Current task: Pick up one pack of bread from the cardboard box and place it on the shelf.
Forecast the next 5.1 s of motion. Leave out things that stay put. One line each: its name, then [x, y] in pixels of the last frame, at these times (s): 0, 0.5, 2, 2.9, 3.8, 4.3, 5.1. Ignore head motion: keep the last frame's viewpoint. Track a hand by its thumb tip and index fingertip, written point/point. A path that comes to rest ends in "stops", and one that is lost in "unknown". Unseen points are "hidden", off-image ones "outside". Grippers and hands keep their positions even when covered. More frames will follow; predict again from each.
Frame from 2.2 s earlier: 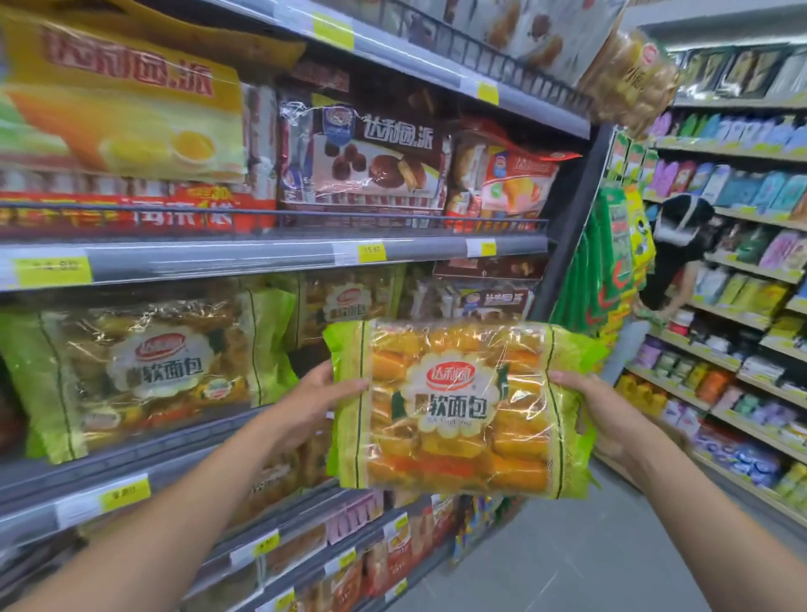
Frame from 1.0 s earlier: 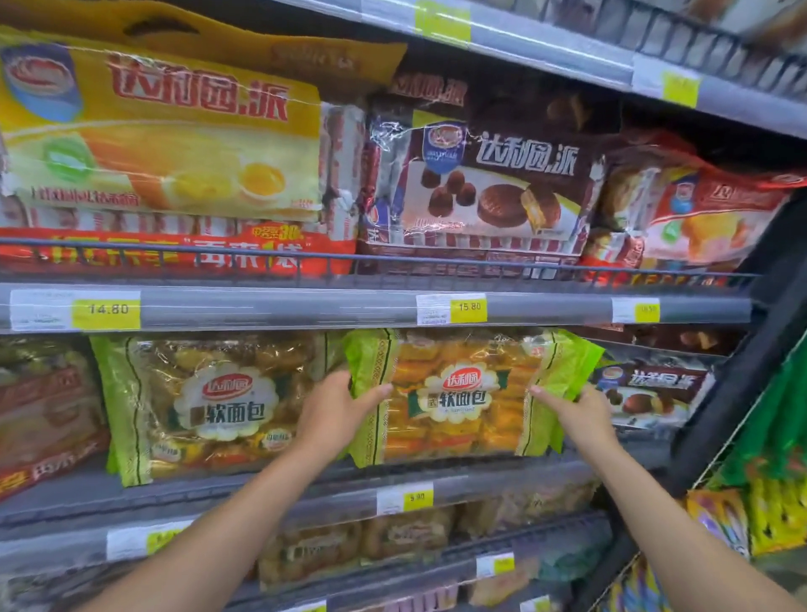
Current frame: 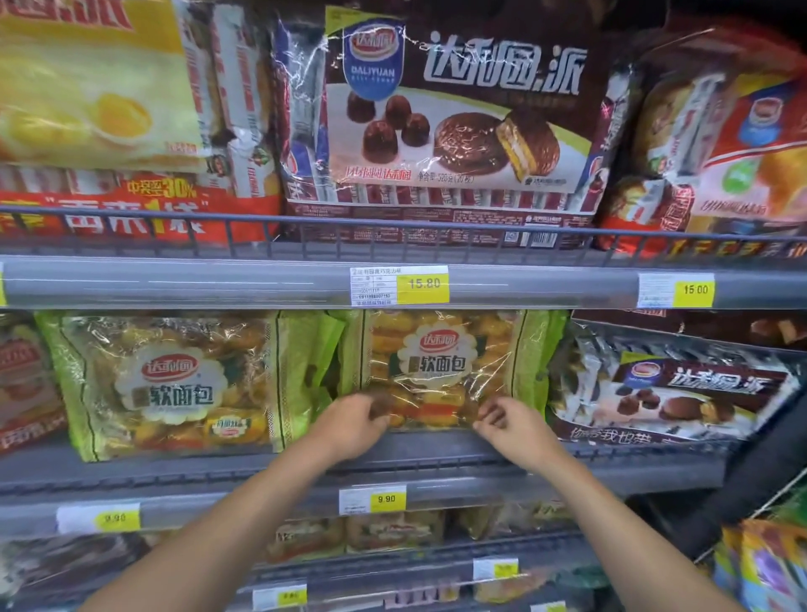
green-edged soft bread pack: [441, 367] [435, 358] [434, 343] stops
left hand: [390, 414]/[398, 403] [386, 401]/[390, 384] outside outside outside outside outside
right hand: [473, 425]/[478, 421] [463, 406]/[469, 398] outside outside outside outside unknown

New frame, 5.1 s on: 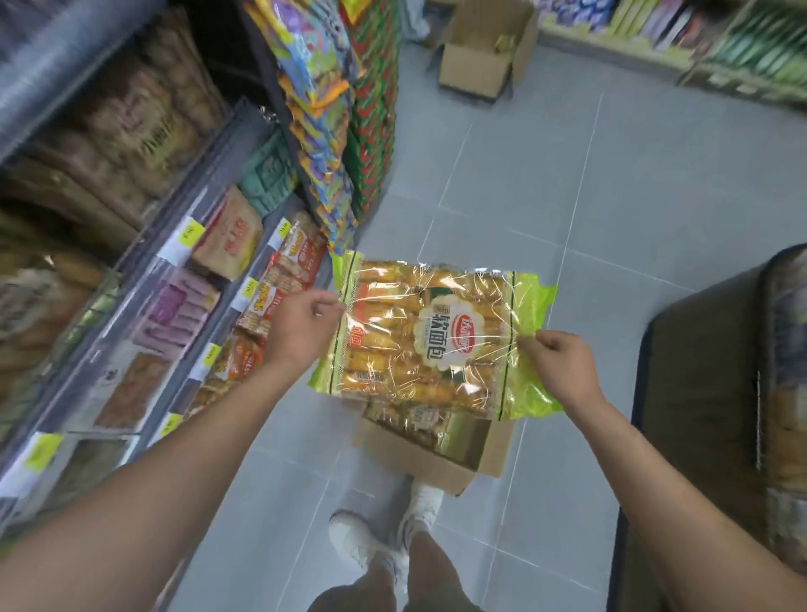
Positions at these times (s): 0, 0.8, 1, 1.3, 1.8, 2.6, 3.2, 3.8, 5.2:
green-edged soft bread pack: [431, 338] [318, 205] [309, 218] [300, 176] [296, 165] outside outside outside outside
left hand: [346, 306]/[347, 307] [69, 116]/[84, 128] [38, 123]/[80, 102] [58, 209]/[82, 214] outside/[117, 168] outside outside outside outside
right hand: [519, 339]/[543, 364] [522, 114]/[489, 143] [567, 75]/[487, 131] [475, 181]/[490, 171] [481, 99]/[511, 152] outside outside outside outside

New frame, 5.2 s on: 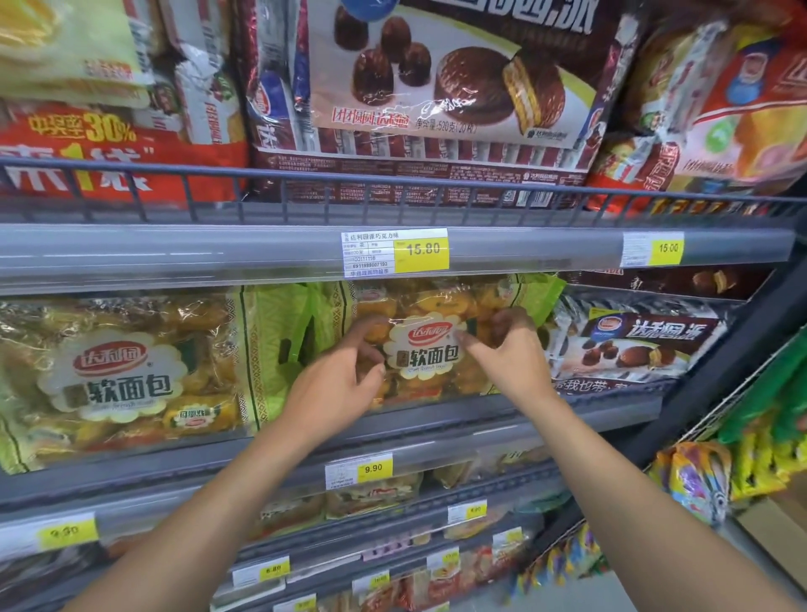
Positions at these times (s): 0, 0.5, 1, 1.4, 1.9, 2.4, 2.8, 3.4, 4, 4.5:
left hand: [384, 366]/[387, 316] [439, 435]/[434, 360] outside outside outside outside outside outside outside outside
right hand: [454, 332]/[491, 322] [513, 422]/[543, 374] outside outside outside outside outside outside outside outside

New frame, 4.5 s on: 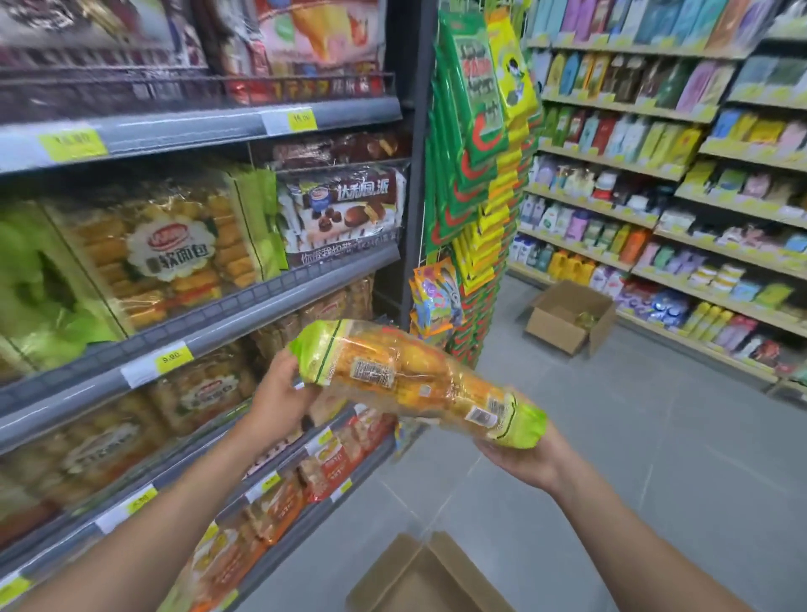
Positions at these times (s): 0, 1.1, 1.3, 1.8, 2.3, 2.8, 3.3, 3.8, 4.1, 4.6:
green-edged soft bread pack: [416, 381] [296, 394] [244, 403] [100, 408] [92, 348] [139, 282] [166, 250] [160, 239] [160, 237] [175, 247]
left hand: [331, 375]/[337, 354] [158, 364]/[166, 365] [86, 382]/[85, 384] outside outside [3, 284]/outside [76, 247]/[30, 287] [75, 241]/[51, 260] [84, 232]/[64, 251] [107, 256]/[90, 275]
right hand: [499, 391]/[480, 398] [361, 346]/[359, 338] [299, 340]/[312, 331] [182, 324]/[193, 321] [145, 258]/[188, 259] [211, 296]/[226, 256] [230, 266]/[253, 242] [224, 248]/[270, 215] [217, 240]/[262, 213] [235, 260]/[263, 239]

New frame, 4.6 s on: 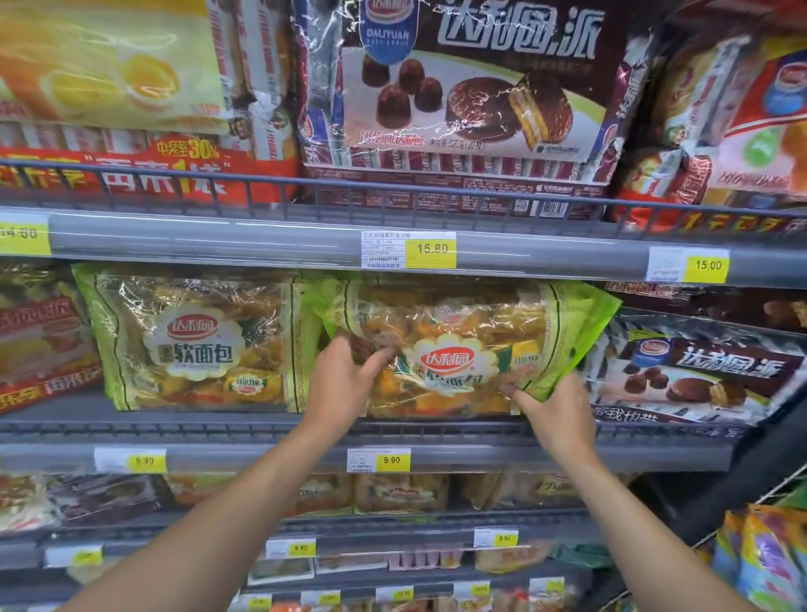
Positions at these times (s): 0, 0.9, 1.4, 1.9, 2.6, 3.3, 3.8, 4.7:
green-edged soft bread pack: [451, 351] [459, 371] [468, 364] [466, 367] [467, 362] [478, 357] stops
green-edged soft bread pack: [195, 341] [195, 341] [195, 341] [195, 341] [195, 341] [195, 341] [200, 335] [221, 339]
left hand: [393, 346]/[371, 357] [399, 405]/[367, 406] [407, 373]/[381, 362] [440, 417]/[435, 332] [443, 417]/[436, 329] [289, 419]/[285, 351] [175, 371]/[123, 360] [184, 320]/[143, 301]
right hand: [502, 387]/[543, 373] [509, 415]/[546, 391] [492, 386]/[526, 328] [484, 411]/[522, 341] [482, 409]/[519, 335] [365, 416]/[378, 368] [223, 390]/[250, 367] [263, 369]/[321, 341]

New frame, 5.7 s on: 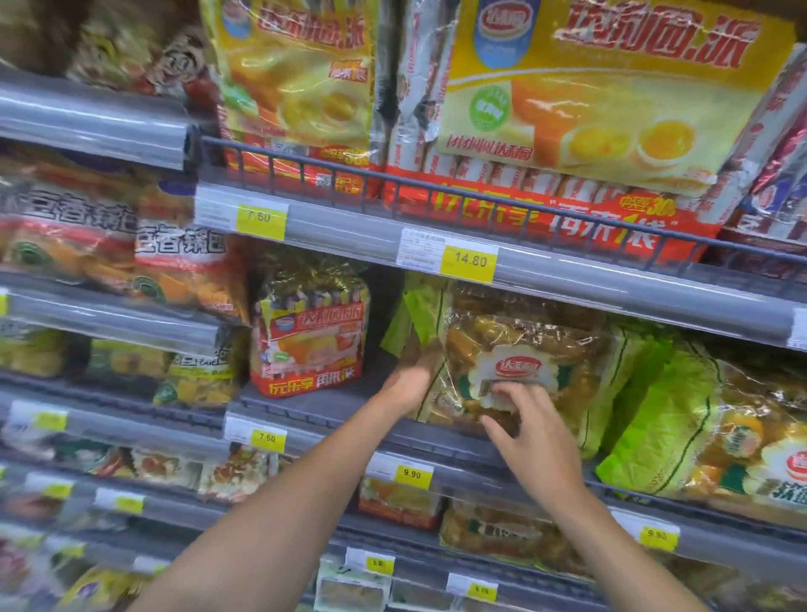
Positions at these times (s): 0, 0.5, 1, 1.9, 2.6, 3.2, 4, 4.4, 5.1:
green-edged soft bread pack: [744, 442] [744, 442] [744, 442] [744, 442] [768, 444] [786, 454] stops
left hand: [442, 334]/[420, 333] [453, 362]/[418, 320] [470, 400]/[472, 331] [724, 516]/[752, 436] [733, 496]/[744, 412] [682, 548]/[696, 453] outside/[545, 519] [505, 611]/[514, 551] [479, 555]/[489, 524]
right hand: [482, 415]/[493, 388] [509, 422]/[537, 403] [511, 413]/[548, 353] [795, 501]/outside [798, 499]/outside [788, 555]/outside outside/[706, 558] [586, 606]/[617, 563] [506, 561]/[514, 533]

